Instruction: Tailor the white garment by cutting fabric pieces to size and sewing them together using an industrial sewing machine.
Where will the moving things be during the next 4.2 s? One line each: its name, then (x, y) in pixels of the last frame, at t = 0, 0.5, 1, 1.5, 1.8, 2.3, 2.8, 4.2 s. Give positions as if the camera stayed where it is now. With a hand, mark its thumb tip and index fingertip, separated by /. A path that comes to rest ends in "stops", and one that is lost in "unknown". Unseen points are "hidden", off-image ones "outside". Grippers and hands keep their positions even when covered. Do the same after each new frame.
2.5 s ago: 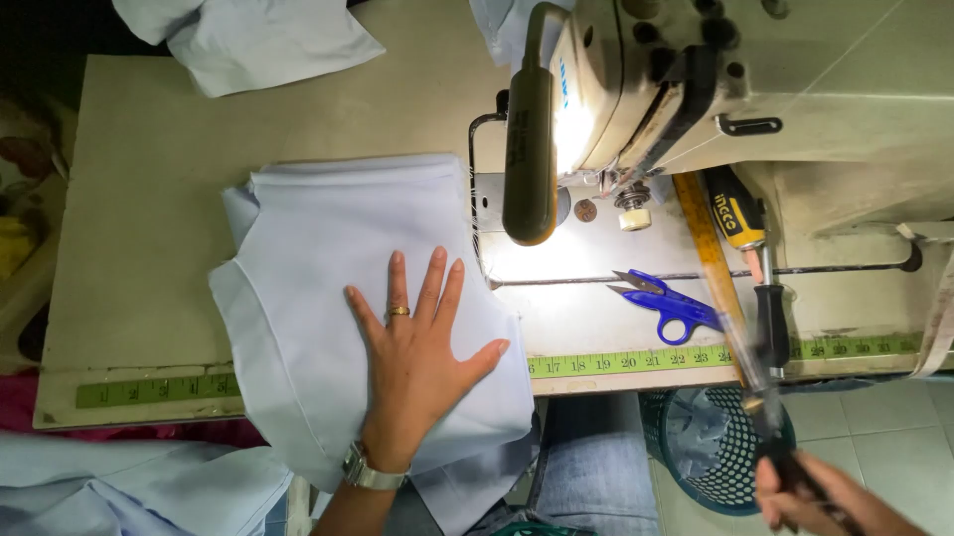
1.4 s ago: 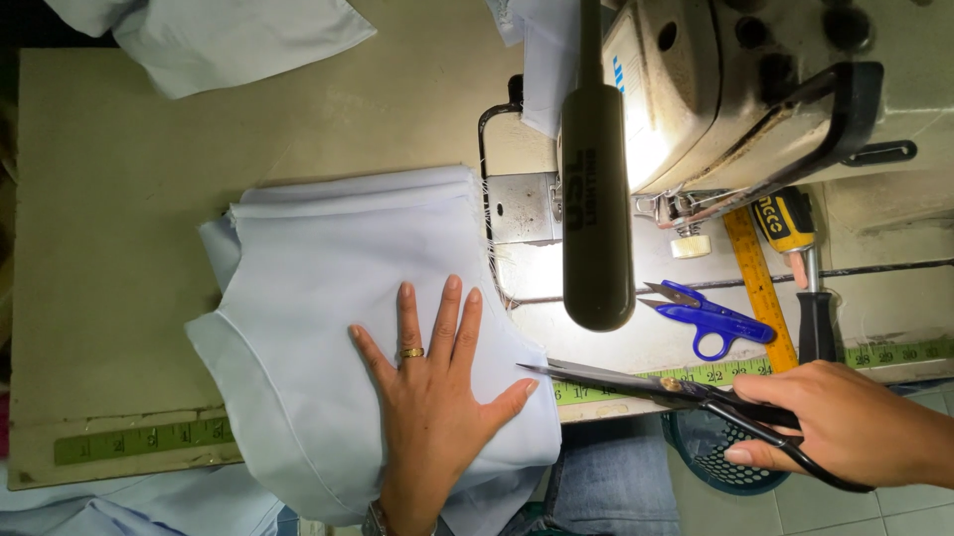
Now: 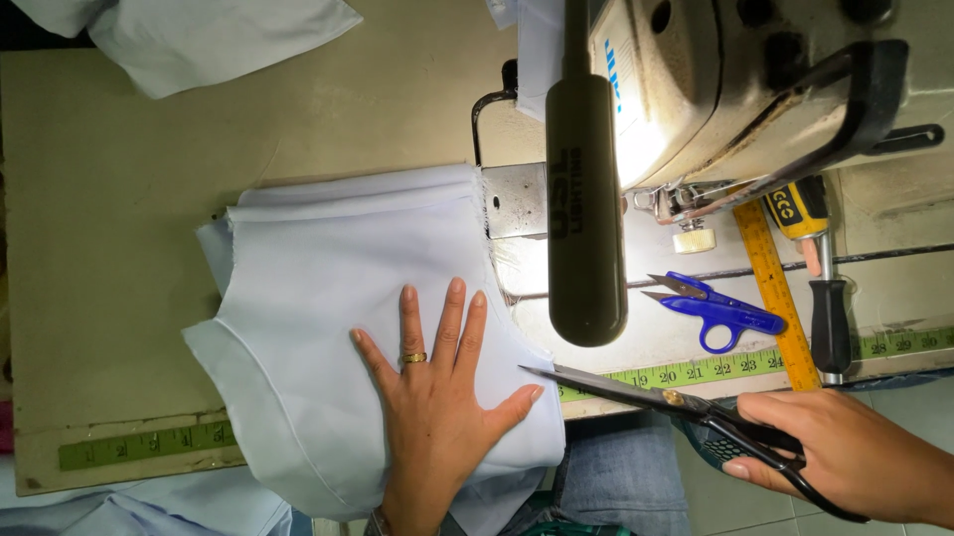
black tailor's shears: (686, 404) (686, 416) (683, 419) (657, 423) (663, 423) (650, 416) (649, 439) (646, 451)
large folded white garment: (370, 328) (370, 328) (370, 328) (370, 328) (370, 328) (370, 328) (381, 325) (376, 367)
left hand: (541, 387)/(480, 296) (543, 387)/(482, 295) (544, 386)/(480, 292) (537, 395)/(470, 301) (537, 396)/(472, 301) (535, 395)/(469, 300) (474, 321)/(475, 285) (490, 337)/(472, 270)
right hand: (728, 466)/(773, 454) (760, 478)/(782, 477) (752, 489)/(764, 486) (711, 496)/(735, 496) (719, 497)/(747, 496) (705, 481)/(739, 484) (694, 509)/(712, 524) (687, 526)/(691, 521)

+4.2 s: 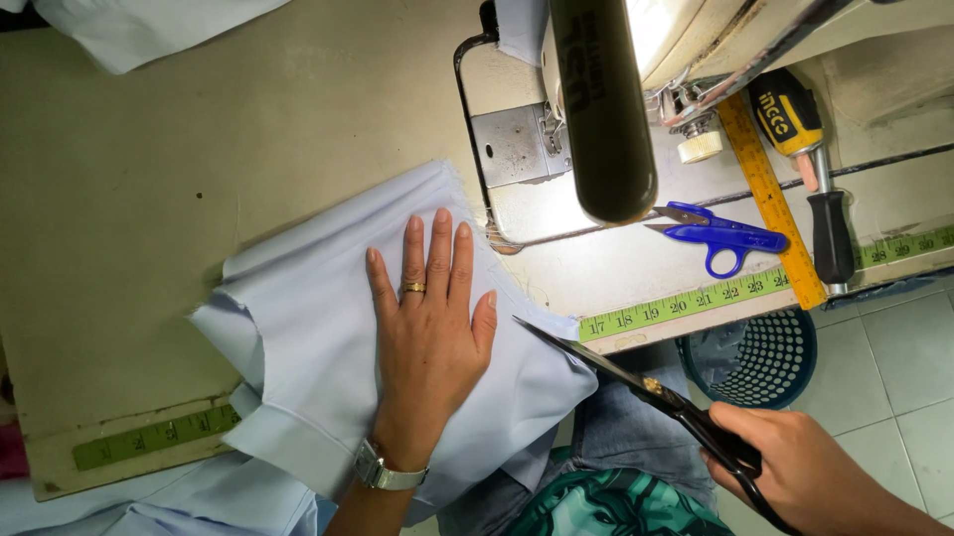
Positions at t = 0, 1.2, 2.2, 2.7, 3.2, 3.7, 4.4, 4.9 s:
black tailor's shears: (657, 393) (633, 409) (594, 407) (568, 397) (565, 406) (571, 424) (577, 429) (573, 415)
large folded white garment: (380, 342) (375, 348) (368, 346) (369, 351) (372, 353) (379, 378) (415, 392) (414, 397)
left hand: (492, 293)/(466, 226) (480, 299)/(460, 234) (476, 304)/(449, 240) (475, 308)/(448, 241) (482, 309)/(453, 242) (457, 291)/(449, 294) (429, 272)/(408, 240) (428, 274)/(414, 250)
right hand: (705, 459)/(708, 454) (669, 487)/(691, 495) (606, 493)/(635, 506) (575, 473)/(607, 492) (573, 484)/(586, 506) (591, 507)/(593, 520) (600, 513)/(612, 529) (602, 495)/(620, 502)

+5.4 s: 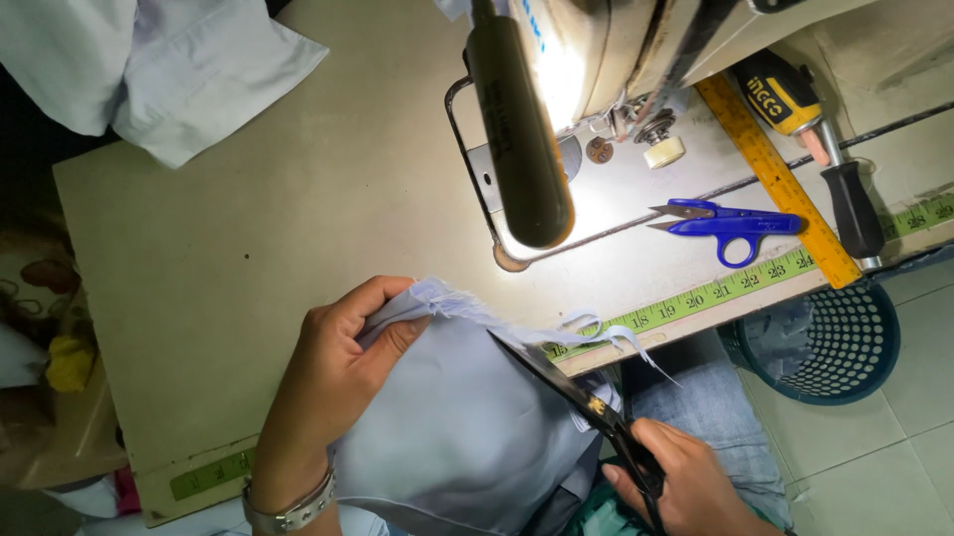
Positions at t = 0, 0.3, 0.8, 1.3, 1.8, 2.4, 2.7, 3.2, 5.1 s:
black tailor's shears: (596, 409) (583, 407) (591, 413) (584, 403) (594, 399) (600, 385) (657, 358) (909, 128) (900, 132)
large folded white garment: (447, 417) (453, 430) (463, 449) (479, 456) (493, 469) (513, 453) (512, 445) (577, 484) outside
left hand: (427, 317)/(430, 310) (427, 328)/(433, 321) (434, 332)/(437, 332) (458, 348)/(466, 344) (482, 362)/(493, 354) (499, 356)/(501, 367) (461, 340)/(461, 350) (503, 462)/(509, 428) unknown
right hand: (606, 466)/(640, 468) (588, 458)/(615, 453) (607, 461)/(632, 471) (590, 455)/(612, 448) (603, 450)/(633, 449) (624, 430)/(660, 447) (682, 438)/(715, 432) (907, 208)/outside outside

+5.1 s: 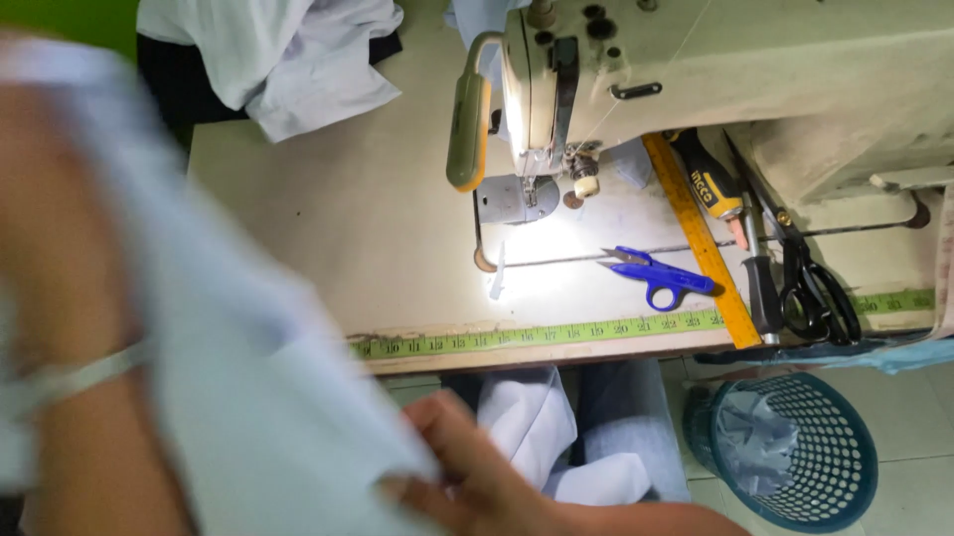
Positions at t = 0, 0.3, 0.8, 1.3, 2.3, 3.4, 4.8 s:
large folded white garment: (246, 342) (404, 316) (381, 299) stops
blue thread snips: (663, 277) (663, 277) (663, 277) (663, 277) (663, 277) (640, 267) (640, 458)
white fabric sleeve piece: hidden hidden hidden hidden (586, 306) (612, 332) (627, 414)
right hand: (391, 486)/(394, 445) (500, 414)/(507, 392) (610, 164)/(617, 149) (621, 140)/(620, 105) (680, 290)/(682, 258) (623, 284)/(639, 252) (612, 478)/(612, 443)

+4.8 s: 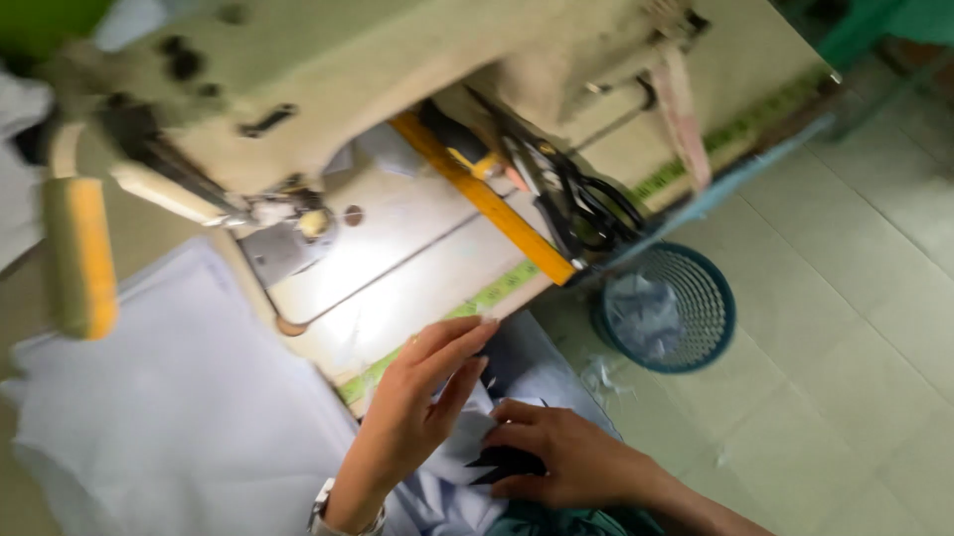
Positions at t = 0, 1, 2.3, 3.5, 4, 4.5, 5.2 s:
blue thread snips: (499, 465) (424, 516) (451, 265) (480, 238) stops
white fabric sleeve piece: (465, 435) (434, 438) (402, 468) (211, 514) (232, 507) (126, 445) (314, 492)
left hand: (485, 367)/(503, 327) (388, 419)/(344, 352) (385, 446)/(387, 378) outside/(158, 497) outside outside/(140, 517) outside/(222, 535)
right hand: (487, 495)/(482, 452) outside/(437, 504) (432, 295)/(422, 247) (231, 507)/(202, 504) outside/(160, 471) (249, 496)/(249, 493) (379, 417)/(350, 395)

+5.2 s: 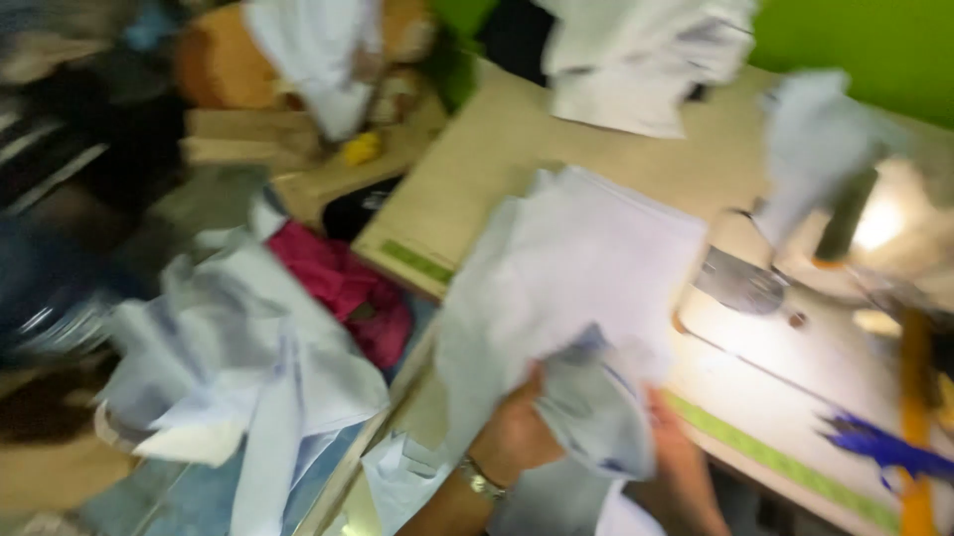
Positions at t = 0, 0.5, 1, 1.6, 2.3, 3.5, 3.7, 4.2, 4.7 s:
white fabric sleeve piece: (596, 409) (648, 421) (719, 438) (724, 442) (815, 512) (600, 273) (590, 289) (591, 288) (591, 280)
right hand: (637, 423)/(637, 387) (769, 397)/(775, 389) (783, 428)/(765, 397) (762, 437)/(751, 418) outside (636, 384)/(621, 352) (659, 377)/(655, 343) (655, 334)/(688, 335) (663, 358)/(687, 343)

